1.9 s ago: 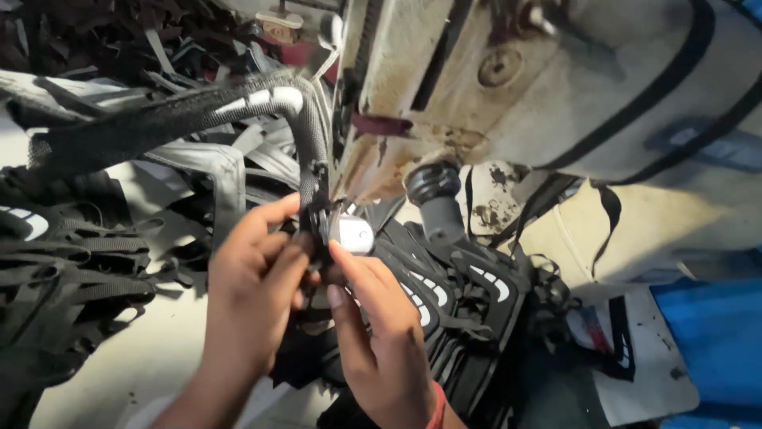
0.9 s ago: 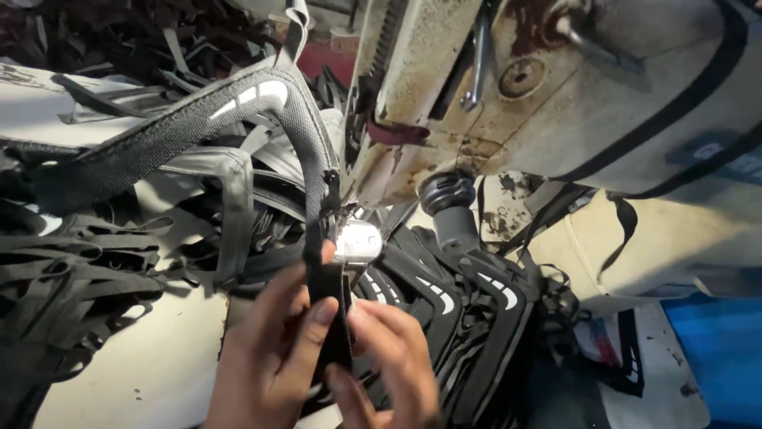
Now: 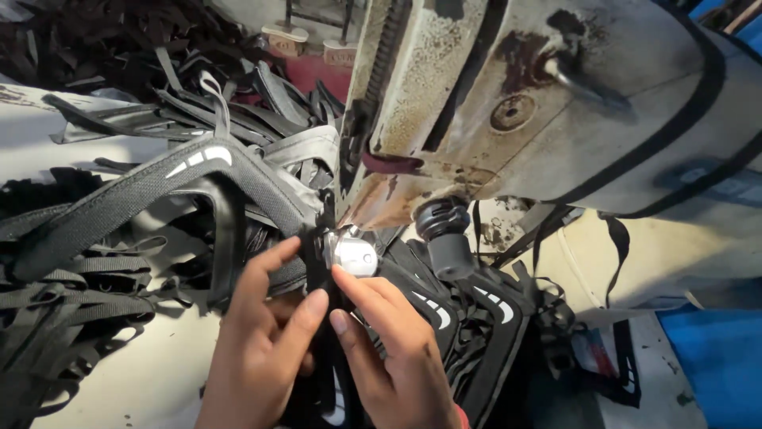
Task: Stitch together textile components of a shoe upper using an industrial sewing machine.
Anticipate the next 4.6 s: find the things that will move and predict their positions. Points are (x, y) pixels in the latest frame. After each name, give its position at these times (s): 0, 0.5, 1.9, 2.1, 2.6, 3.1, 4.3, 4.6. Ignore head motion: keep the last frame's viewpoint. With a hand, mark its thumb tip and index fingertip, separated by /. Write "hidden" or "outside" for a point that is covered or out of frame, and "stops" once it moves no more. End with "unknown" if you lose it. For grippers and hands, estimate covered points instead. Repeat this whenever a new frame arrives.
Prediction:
black V-shaped strap with white logo: (331, 387) (317, 334) (308, 237) (310, 239) (307, 231) (297, 253) (295, 251) (291, 242)
left hand: (317, 310)/(300, 248) (306, 354)/(314, 283) (312, 276)/(323, 264) (308, 280)/(319, 267) (304, 271)/(304, 257) (311, 302)/(306, 278) (315, 311)/(314, 285) (311, 328)/(306, 282)
right hand: (338, 326)/(332, 276) (335, 347)/(333, 283) (681, 328)/(727, 303) (654, 327)/(694, 314) (615, 329)/(628, 322) (337, 337)/(327, 286) (334, 335)/(328, 288) (335, 338)/(326, 294)

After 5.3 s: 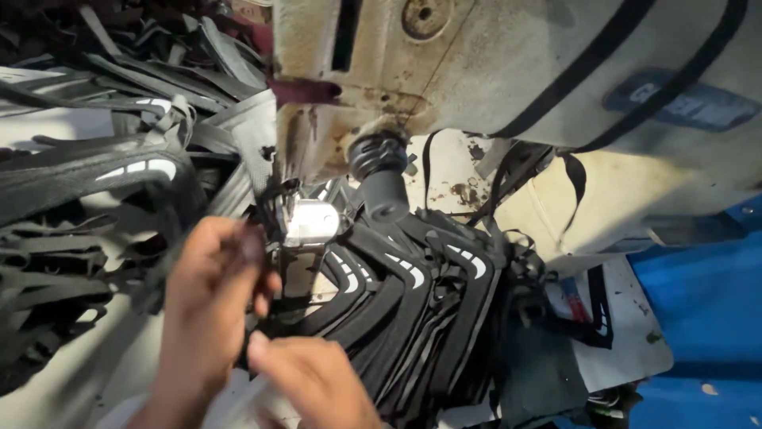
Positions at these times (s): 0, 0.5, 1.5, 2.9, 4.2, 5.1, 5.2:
black V-shaped strap with white logo: hidden hidden hidden (269, 281) (273, 278) (268, 313) (262, 301)
stack of black V-shaped straps: (472, 272) (472, 272) hidden (339, 225) stops
left hand: (255, 251)/(261, 241) (401, 383)/(408, 356) (414, 400)/(414, 310) (264, 285)/(259, 231) (249, 244)/(255, 204) (248, 351)/(255, 283) (245, 339)/(254, 269)
right hand: (262, 362)/(262, 387) (457, 353)/(519, 319) unknown

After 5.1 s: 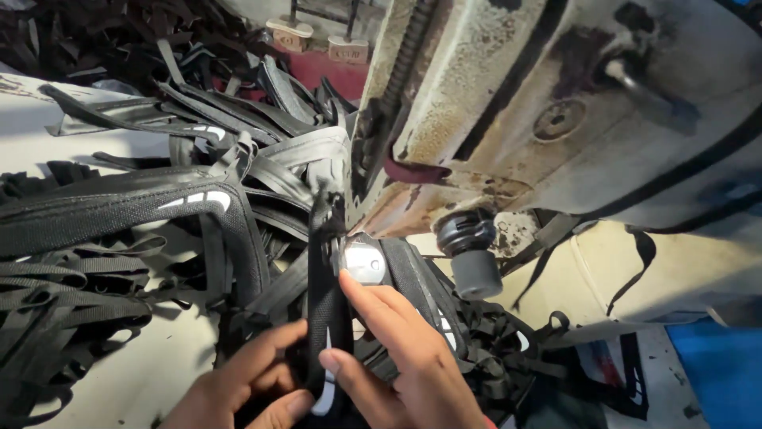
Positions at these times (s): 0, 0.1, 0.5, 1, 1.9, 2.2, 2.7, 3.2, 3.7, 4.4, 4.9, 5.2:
black V-shaped strap with white logo: (326, 375) (323, 365) (329, 287) (314, 267) (323, 245) (315, 255) (316, 251) (307, 234) (305, 212) (297, 183) stops
black V-shaped strap with white logo: hidden hidden hidden hidden hidden hidden hidden hidden hidden hidden (335, 342) (341, 375)
left hand: (296, 407)/(305, 333) (297, 396)/(307, 320) (306, 298)/(323, 245) (303, 296)/(296, 275) (311, 290)/(315, 263) (305, 293)/(307, 266) (321, 288)/(312, 259) (310, 330)/(306, 277) (315, 301)/(310, 244) (352, 371)/(359, 352) (327, 328)/(323, 273) (325, 290)/(326, 270)
right hand: (334, 364)/(342, 281) (334, 381)/(342, 284) (354, 347)/(343, 284) (355, 333)/(348, 268) (655, 331)/(699, 321) (664, 308)/(707, 296) (354, 383)/(368, 307) (341, 344)/(336, 286) (345, 341)/(341, 286) (413, 328)/(414, 281) (355, 367)/(353, 311) (352, 330)/(350, 289)

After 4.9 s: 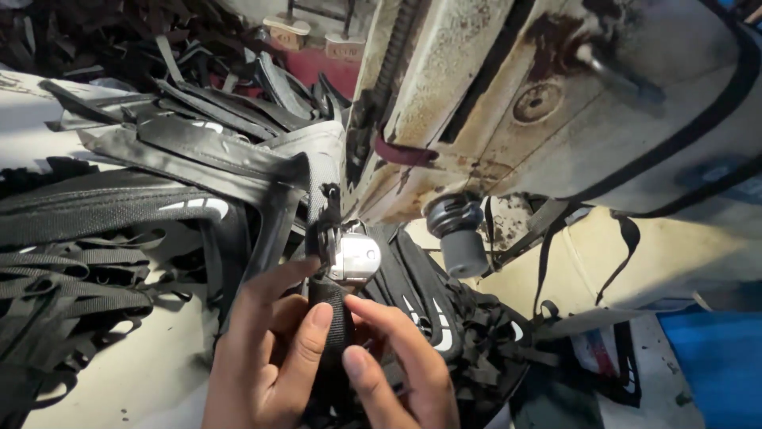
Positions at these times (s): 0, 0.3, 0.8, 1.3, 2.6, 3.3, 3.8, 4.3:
black V-shaped strap with white logo: (331, 340) (338, 372) (333, 385) (319, 358) (309, 255) (307, 243) (302, 245) (301, 233)
left hand: (323, 326)/(318, 271) (321, 288)/(321, 269) (315, 296)/(305, 247) (297, 393)/(302, 321) (311, 284)/(306, 277) (297, 298)/(299, 275) (311, 286)/(308, 261) (309, 317)/(302, 273)
right hand: (352, 364)/(349, 309) (348, 328)/(345, 287) (343, 323)/(338, 272) (341, 341)/(333, 284) (367, 348)/(365, 292) (625, 323)/(667, 308) (469, 363)/(484, 314) (334, 327)/(329, 273)

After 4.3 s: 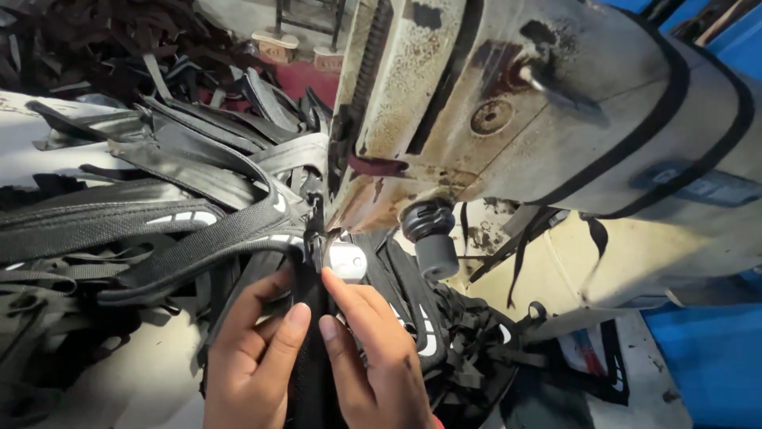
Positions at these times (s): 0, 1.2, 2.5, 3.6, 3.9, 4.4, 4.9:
black V-shaped strap with white logo: (295, 242) (285, 220) (285, 220) (285, 220) (285, 220) hidden hidden
black V-shaped strap with white logo: hidden hidden (334, 377) (314, 322) (320, 293) (294, 255) (304, 249)
left hand: (301, 325)/(295, 280) (299, 367)/(301, 340) (316, 303)/(318, 267) (291, 338)/(303, 275) (294, 283)/(310, 241) (295, 284)/(299, 268) (303, 285)/(308, 259)
right hand: (327, 334)/(323, 280) (390, 314)/(404, 277) (335, 332)/(333, 291) (328, 341)/(325, 284) (341, 337)/(332, 294) (343, 327)/(337, 267) (633, 344)/(651, 332)

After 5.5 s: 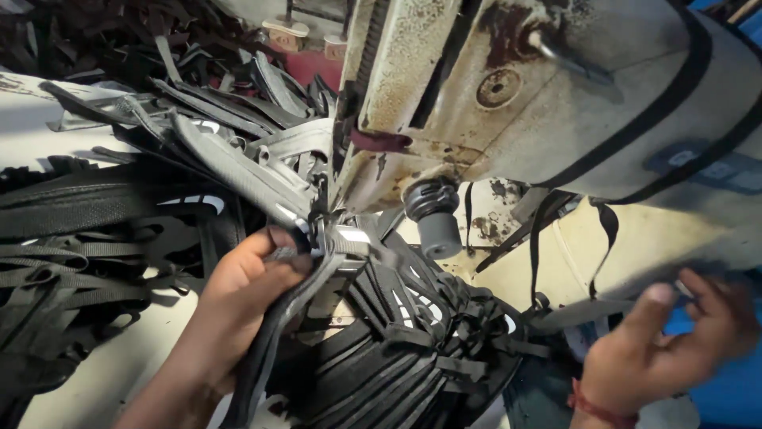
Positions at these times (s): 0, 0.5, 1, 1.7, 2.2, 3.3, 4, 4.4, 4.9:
black V-shaped strap with white logo: (305, 231) (301, 234) (282, 213) (298, 166) (300, 120) stops
black V-shaped strap with white logo: hidden hidden hidden hidden (387, 363) (337, 337) (334, 360) (318, 322) (315, 234)
left hand: (296, 275)/(300, 251) (311, 271)/(314, 245) (313, 318)/(304, 262) (305, 279)/(309, 238) (386, 395)/(387, 362) (317, 286)/(306, 237) (315, 308)/(303, 279) (297, 354)/(300, 276) (299, 254)/(317, 221)
right hand: (650, 294)/(681, 280) (342, 348)/(349, 285) (333, 318)/(323, 269) (310, 365)/(315, 315) (407, 343)/(410, 296) (345, 301)/(338, 265) (339, 298)/(327, 250) (322, 357)/(329, 253) (345, 312)/(334, 262)

